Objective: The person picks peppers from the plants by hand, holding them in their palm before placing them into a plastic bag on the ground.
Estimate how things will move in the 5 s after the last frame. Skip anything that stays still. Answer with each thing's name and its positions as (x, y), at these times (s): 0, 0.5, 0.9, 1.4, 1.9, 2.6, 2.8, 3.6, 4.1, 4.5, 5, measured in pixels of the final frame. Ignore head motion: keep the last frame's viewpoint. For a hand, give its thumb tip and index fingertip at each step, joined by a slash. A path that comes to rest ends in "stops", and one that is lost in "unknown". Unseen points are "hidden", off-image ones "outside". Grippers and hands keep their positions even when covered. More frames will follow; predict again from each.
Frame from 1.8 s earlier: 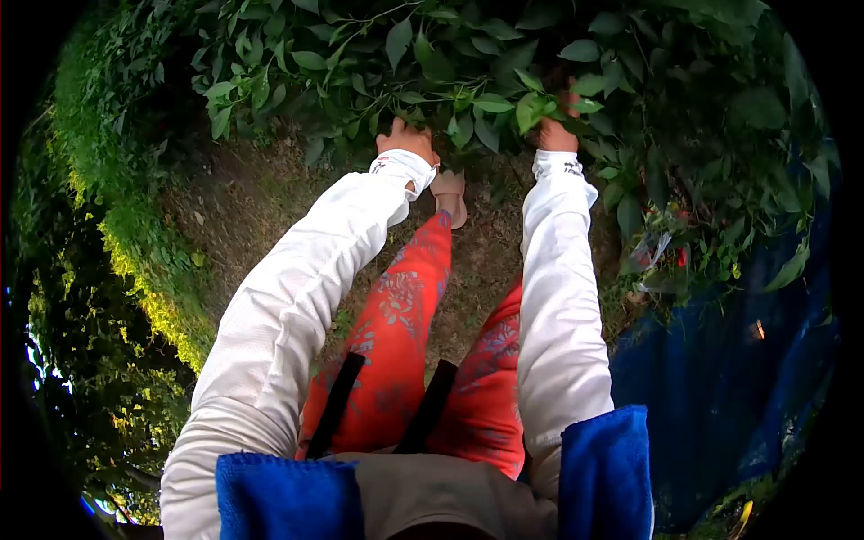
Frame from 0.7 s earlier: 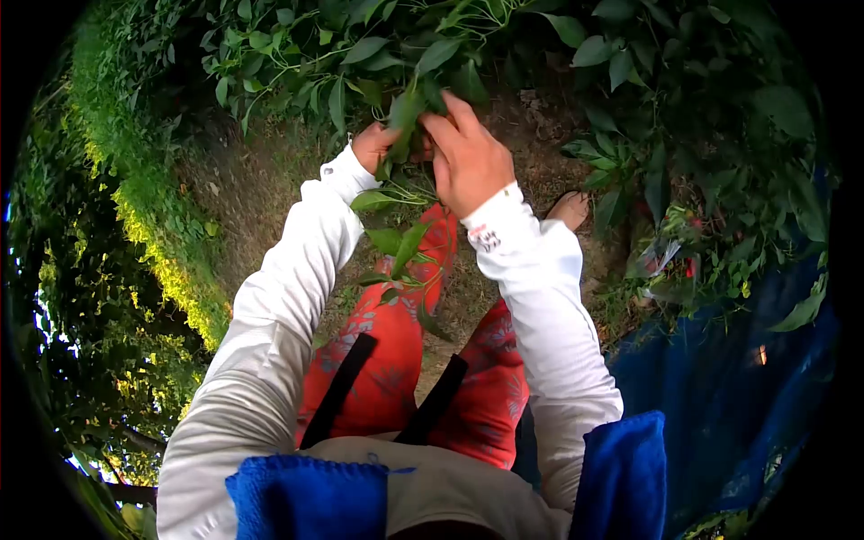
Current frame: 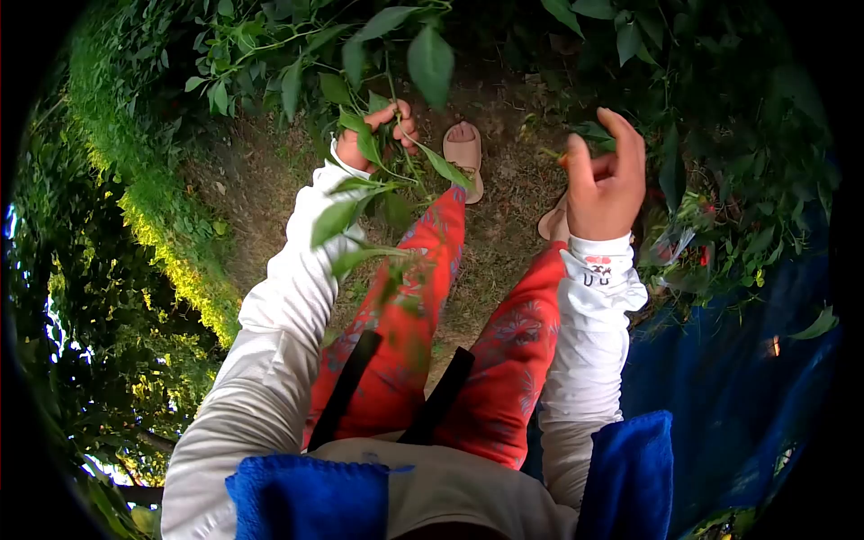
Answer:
leafy pepper plant branch: (389, 169) (377, 178) (378, 166) (441, 190) (427, 127) hidden hidden hidden hidden hidden hidden
left hand: (389, 105)/(404, 113) (403, 103)/(414, 116) (408, 110)/(425, 120) (427, 102)/(435, 116) (434, 108)/(441, 124) (465, 225)/(455, 189) (479, 249)/(473, 216) (194, 131)/(202, 124) (118, 147)/(115, 154) (138, 136)/(135, 130) (140, 137)/(140, 128)
right hand: (566, 144)/(581, 119) (421, 183)/(430, 172) (425, 222)/(426, 217) (422, 97)/(428, 74) (408, 105)/(423, 108) (494, 239)/(501, 235) (504, 258)/(512, 257) (165, 143)/(167, 140) (133, 132)/(136, 128) (182, 104)/(182, 99) (175, 125)/(179, 119)

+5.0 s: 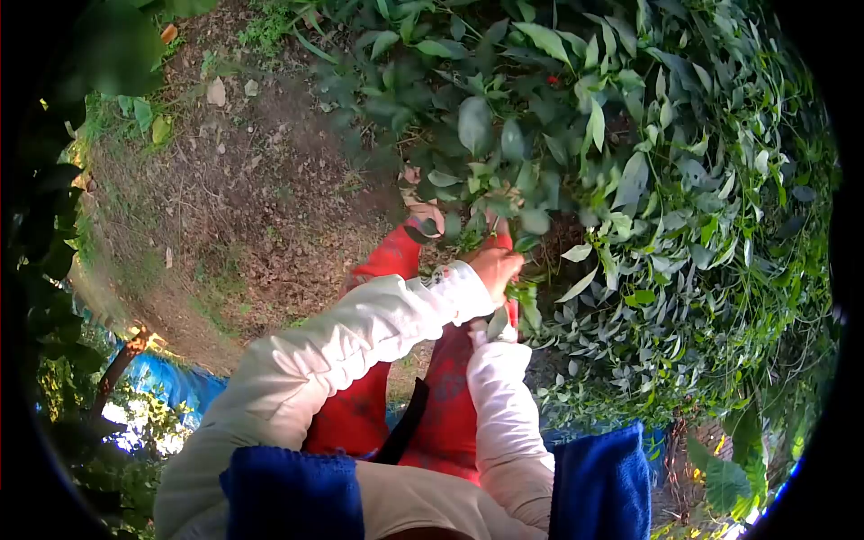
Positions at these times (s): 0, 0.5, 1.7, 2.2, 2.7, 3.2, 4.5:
wrinkled green pepper with red tip: (553, 81) hidden (488, 181) (469, 208) (518, 75) (529, 74) hidden
left hand: (499, 289)/(513, 266) (486, 270)/(502, 242) (502, 119)/(507, 130) (492, 110)/(494, 125) (396, 79)/(388, 83) (393, 8)/(396, 7) (335, 196)/(328, 187)
right hand: (492, 279)/(495, 269) (539, 52)/(538, 45) (494, 151)/(493, 135) (459, 163)/(455, 150) (474, 101)/(472, 95) (495, 110)/(472, 107) (449, 107)/(446, 116)

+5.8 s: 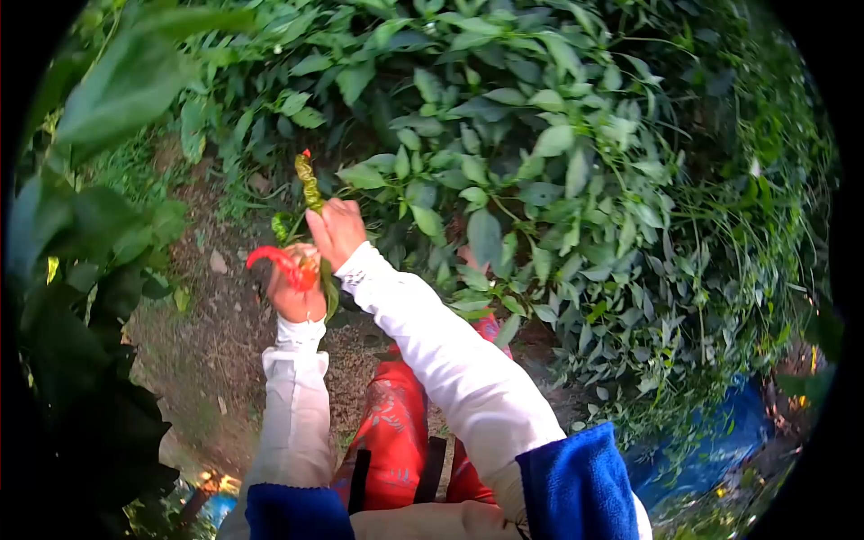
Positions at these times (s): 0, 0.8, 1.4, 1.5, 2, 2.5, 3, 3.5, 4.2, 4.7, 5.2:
wrinkled green pepper with red tip: (309, 185) (637, 205) (606, 9) outside (151, 25) (197, 31) (536, 11) (468, 78) (210, 0) (239, 22) (258, 38)
curved red pepper: (279, 261) (611, 202) outside outside (139, 26) (183, 30) outside (456, 54) (197, 3) (278, 38) (246, 42)
curled dark green and red pepper: hidden hidden hidden hidden hidden hidden hidden hidden (306, 0) (306, 0) (281, 4)
left hand: (313, 258)/(310, 255) (595, 290)/(590, 216) (611, 40)/(590, 32) outside (137, 37)/(142, 56) (173, 45)/(182, 62) outside/(527, 16) (444, 62)/(446, 81) (187, 12)/(205, 17) (266, 53)/(272, 45) (241, 54)/(247, 54)
right hand: (312, 214)/(317, 218) (607, 242)/(600, 216) (613, 148)/(615, 128) (591, 125)/(592, 108) outside (730, 22)/(728, 37) outside outside outside outside (275, 15)/(281, 18)

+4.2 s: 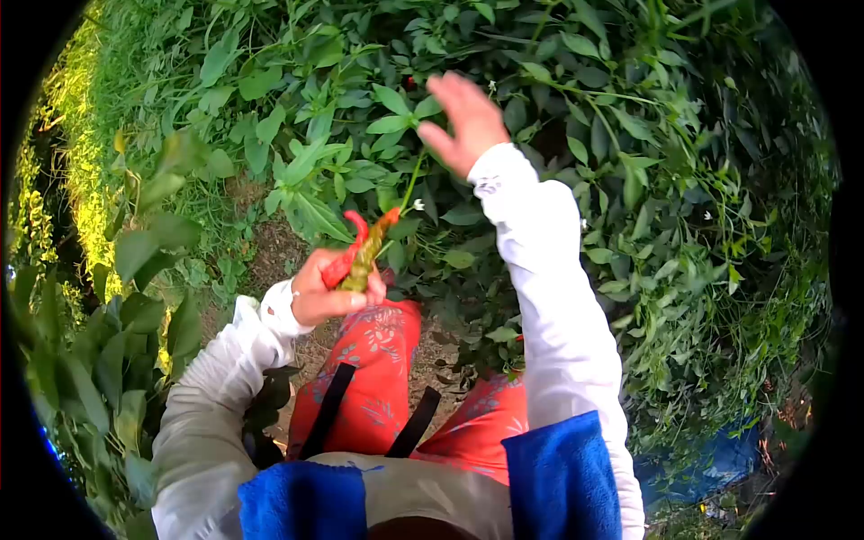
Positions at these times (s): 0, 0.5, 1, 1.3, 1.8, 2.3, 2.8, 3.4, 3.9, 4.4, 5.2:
wrinkled green pepper with red tip: (369, 252) (373, 200) (376, 169) (333, 105) (297, 103) (317, 153) (355, 66) (384, 154) hidden hidden (323, 206)
curved red pepper: (348, 252) (388, 146) (361, 172) (320, 114) (290, 115) (308, 161) (335, 72) (355, 165) (349, 166) (341, 178) (329, 202)
curled dark green and red pepper: (410, 82) (410, 82) (384, 101) (408, 98) hidden hidden (408, 117) (402, 197) (403, 182) (389, 186) (333, 233)
left hand: (359, 296)/(376, 284) (380, 170)/(381, 152) (365, 199)/(365, 186) (336, 121)/(347, 133) (307, 107)/(309, 110) (321, 160)/(327, 167) (344, 102)/(371, 86) (369, 179)/(390, 175) (356, 161)/(369, 158) (360, 162)/(377, 159) (306, 203)/(319, 223)
right hand: (434, 131)/(445, 93) (425, 120)/(415, 112) (384, 126)/(389, 124) (410, 127)/(412, 118) (393, 97)/(393, 89) (432, 54)/(421, 49) (462, 97)/(439, 88) (427, 145)/(413, 146) (408, 153)/(399, 152) (395, 159)/(399, 152) (464, 284)/(461, 272)

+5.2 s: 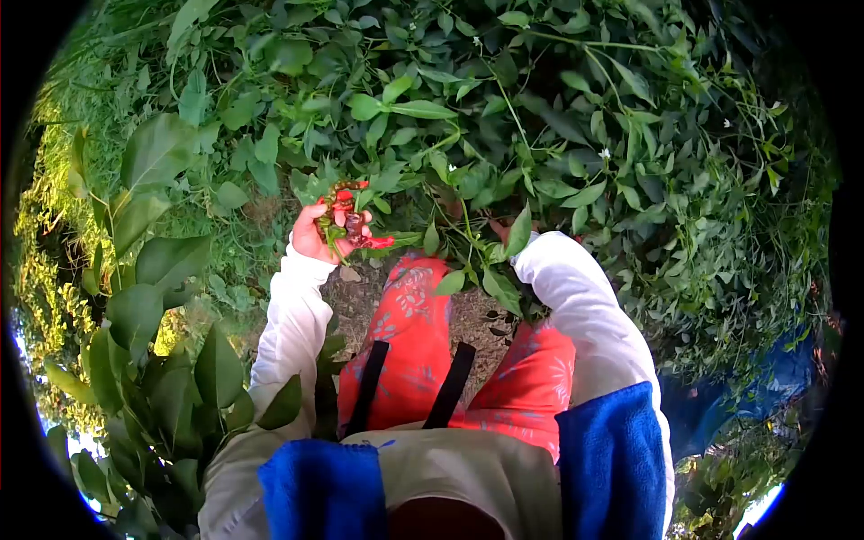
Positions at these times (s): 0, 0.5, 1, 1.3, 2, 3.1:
wrinkled green pepper with red tip: (337, 202) (404, 226) (510, 268) (566, 291) (698, 380) (601, 388)
curved red pepper: (342, 197) (393, 227) (507, 258) (569, 275) (704, 370) (602, 386)
curled dark green and red pepper: (355, 225) (412, 245) (516, 289) (570, 312) (689, 398) (594, 398)
left hand: (320, 204)/(338, 220) (388, 237)/(417, 231) (458, 254)/(478, 257) (568, 286)/(573, 296) (700, 381)/(690, 389) (602, 391)/(594, 394)
right hand: (500, 237)/(494, 227) (661, 96)/(680, 73) (707, 159)/(704, 135) (641, 267)/(650, 222) (736, 456)/(754, 435) (647, 463)/(645, 463)

